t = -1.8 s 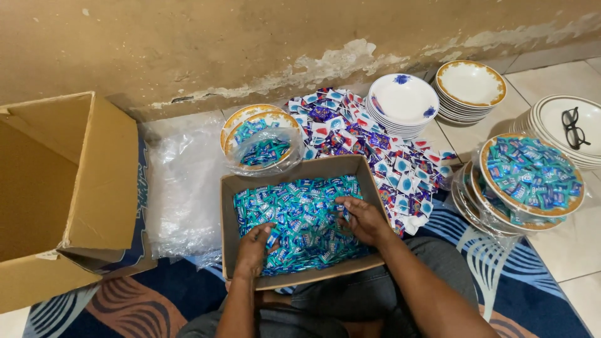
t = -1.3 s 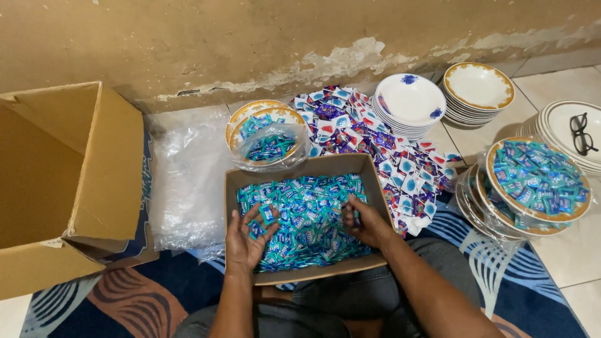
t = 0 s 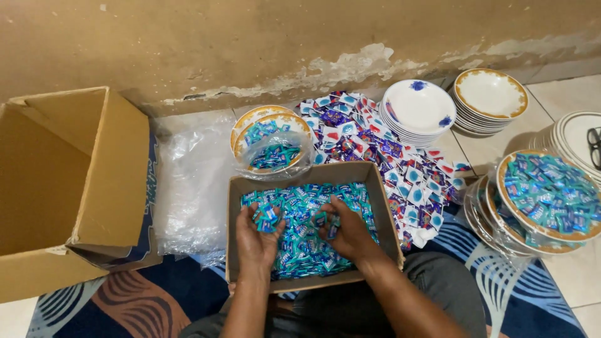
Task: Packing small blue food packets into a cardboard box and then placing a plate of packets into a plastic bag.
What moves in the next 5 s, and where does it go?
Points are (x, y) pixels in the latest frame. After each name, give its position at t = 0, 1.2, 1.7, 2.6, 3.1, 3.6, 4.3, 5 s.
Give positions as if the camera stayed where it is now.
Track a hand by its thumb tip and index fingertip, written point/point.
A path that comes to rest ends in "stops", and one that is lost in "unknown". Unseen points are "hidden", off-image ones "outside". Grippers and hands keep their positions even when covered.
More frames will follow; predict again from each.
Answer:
handful of blue candy packets: hidden hidden hidden (276, 234) (274, 234) (273, 229) (291, 237) (262, 163)
handful of blue candy packets: hidden hidden hidden (344, 223) (343, 222) (342, 221) (302, 229) (289, 158)
left hand: (243, 207)/(256, 206) (274, 252)/(282, 243) (282, 245)/(291, 236) (285, 236)/(276, 245) (284, 235)/(273, 240) (276, 236)/(271, 238) (289, 242)/(281, 244) (236, 149)/(251, 156)
right hand: (333, 196)/(322, 207) (344, 233)/(326, 204) (331, 250)/(331, 252) (349, 212)/(340, 208) (338, 245)/(327, 233) (345, 206)/(342, 206) (291, 223)/(293, 229) (306, 138)/(287, 147)

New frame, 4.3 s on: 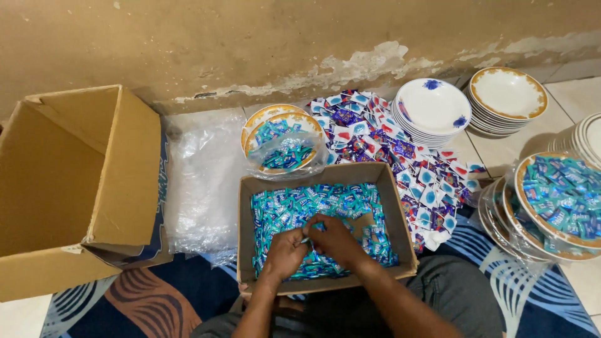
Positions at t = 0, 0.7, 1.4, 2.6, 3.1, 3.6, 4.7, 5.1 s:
handful of blue candy packets: (302, 241) (274, 166) hidden hidden hidden hidden hidden hidden
handful of blue candy packets: (315, 235) (302, 162) hidden hidden hidden hidden hidden hidden
handful of blue candy packets: hidden hidden hidden hidden (277, 235) hidden (286, 229) (276, 182)
handful of blue candy packets: hidden hidden hidden (349, 236) (347, 237) (346, 238) (359, 221) (312, 184)
left hand: (301, 247)/(293, 249) (248, 152)/(263, 158) (284, 230)/(285, 210) (285, 260)/(282, 252) (267, 232)/(272, 217) (296, 254)/(296, 259) (258, 217)/(279, 218) (244, 165)/(259, 170)
right hand: (304, 228)/(306, 234) (321, 142)/(300, 151) (355, 206)/(348, 206) (347, 233)/(361, 241) (338, 261)/(339, 263) (344, 230)/(356, 238) (373, 203)/(355, 205) (343, 161)/(311, 170)

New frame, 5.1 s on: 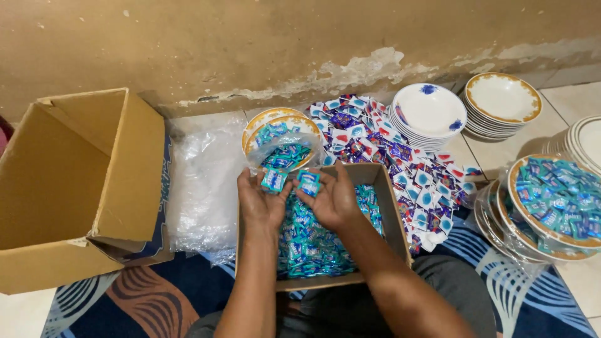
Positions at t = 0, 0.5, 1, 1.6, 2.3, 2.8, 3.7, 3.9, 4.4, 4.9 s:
handful of blue candy packets: hidden hidden hidden hidden (263, 239) (268, 241) (277, 243) (277, 240) (273, 158) hidden
handful of blue candy packets: hidden hidden hidden hidden hidden (349, 223) (339, 245) (336, 250) (295, 157) hidden
left hand: (243, 163)/(257, 169) (255, 174)/(278, 173) (298, 253)/(292, 247) (282, 242)/(284, 237) (256, 225)/(254, 227) (304, 268)/(306, 260) (267, 227)/(279, 236) (259, 223)/(271, 229) (249, 127)/(262, 131) (287, 221)/(282, 207)
right hand: (339, 161)/(309, 170) (345, 163)/(322, 169) (340, 225)/(337, 229) (328, 258)/(335, 252) (340, 255)/(332, 252) (346, 215)/(349, 233) (338, 245)/(337, 242) (335, 238)/(333, 243) (320, 131)/(306, 148) (351, 198)/(339, 197)

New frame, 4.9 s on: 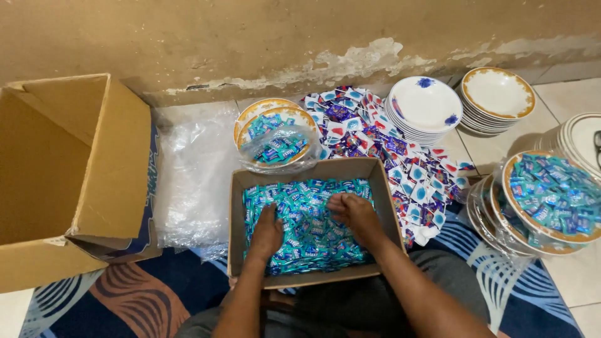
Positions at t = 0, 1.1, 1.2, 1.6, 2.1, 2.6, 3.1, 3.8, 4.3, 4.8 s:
handful of blue candy packets: hidden hidden hidden (280, 234) (261, 229) (262, 228) (272, 213) hidden hidden hidden
handful of blue candy packets: hidden hidden hidden (330, 234) (332, 233) (338, 236) (324, 211) hidden hidden hidden
left hand: (280, 218)/(274, 203) (277, 255)/(284, 242) (292, 264)/(293, 252) (282, 239)/(279, 243) (262, 221)/(257, 217) (239, 216)/(257, 214) (238, 204)/(255, 206) (252, 176)/(269, 178) (293, 243)/(285, 230) (249, 231)/(246, 221)
right hand: (346, 195)/(334, 194) (324, 259)/(326, 259) (321, 248)/(329, 249) (336, 238)/(329, 226) (329, 236)/(343, 243) (336, 232)/(336, 235) (348, 188)/(326, 200) (334, 160)/(319, 163) (329, 231)/(329, 228) (332, 253)/(331, 257)

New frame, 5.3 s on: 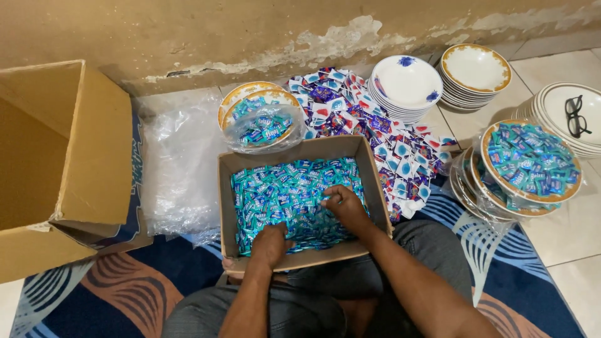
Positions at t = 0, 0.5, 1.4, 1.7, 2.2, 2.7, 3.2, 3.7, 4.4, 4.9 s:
handful of blue candy packets: (252, 212) (262, 214) (266, 223) (264, 217) (264, 213) (254, 129) hidden hidden hidden hidden
handful of blue candy packets: (329, 198) hidden hidden (322, 192) (317, 200) (276, 128) hidden hidden hidden hidden
handful of blue candy packets: hidden hidden hidden hidden hidden hidden hidden hidden (271, 222) (264, 207)
left hand: (289, 243)/(288, 235) (264, 208)/(260, 207) (259, 208)/(264, 211) (262, 213)/(257, 211) (240, 201)/(256, 201) (226, 101)/(239, 102) (269, 231)/(273, 219) (247, 205)/(246, 211) (273, 219)/(266, 224) (255, 199)/(259, 191)
right hand: (323, 201)/(326, 194) (320, 228)/(319, 229) (321, 207)/(320, 212) (326, 193)/(322, 184) (338, 172)/(325, 189) (306, 93)/(289, 119) (333, 185)/(330, 186) (337, 221)/(340, 221) (336, 193)/(344, 195) (333, 199)/(330, 192)

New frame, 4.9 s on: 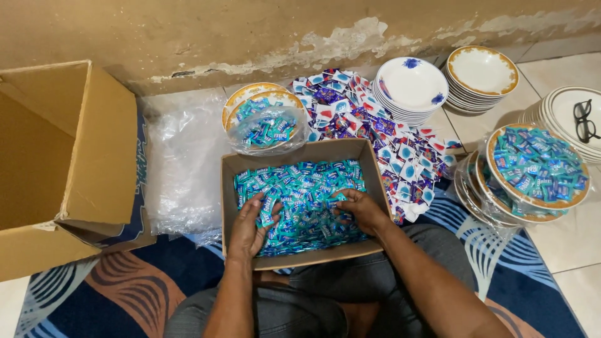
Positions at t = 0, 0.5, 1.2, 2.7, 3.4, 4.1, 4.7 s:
handful of blue candy packets: (339, 199) (323, 209) hidden hidden hidden hidden hidden
handful of blue candy packets: hidden hidden hidden (263, 208) (255, 211) (268, 214) (244, 205)
left hand: (258, 202)/(262, 194) (242, 188)/(259, 191) (239, 129)/(247, 125) (273, 207)/(261, 204) (260, 206)/(263, 203) (271, 214)/(271, 215) (247, 207)/(241, 196)
right hand: (336, 203)/(333, 196) (322, 203)/(316, 196) (320, 127)/(303, 131) (346, 181)/(347, 187) (327, 223)/(327, 225) (341, 185)/(335, 188) (333, 213)/(329, 215)

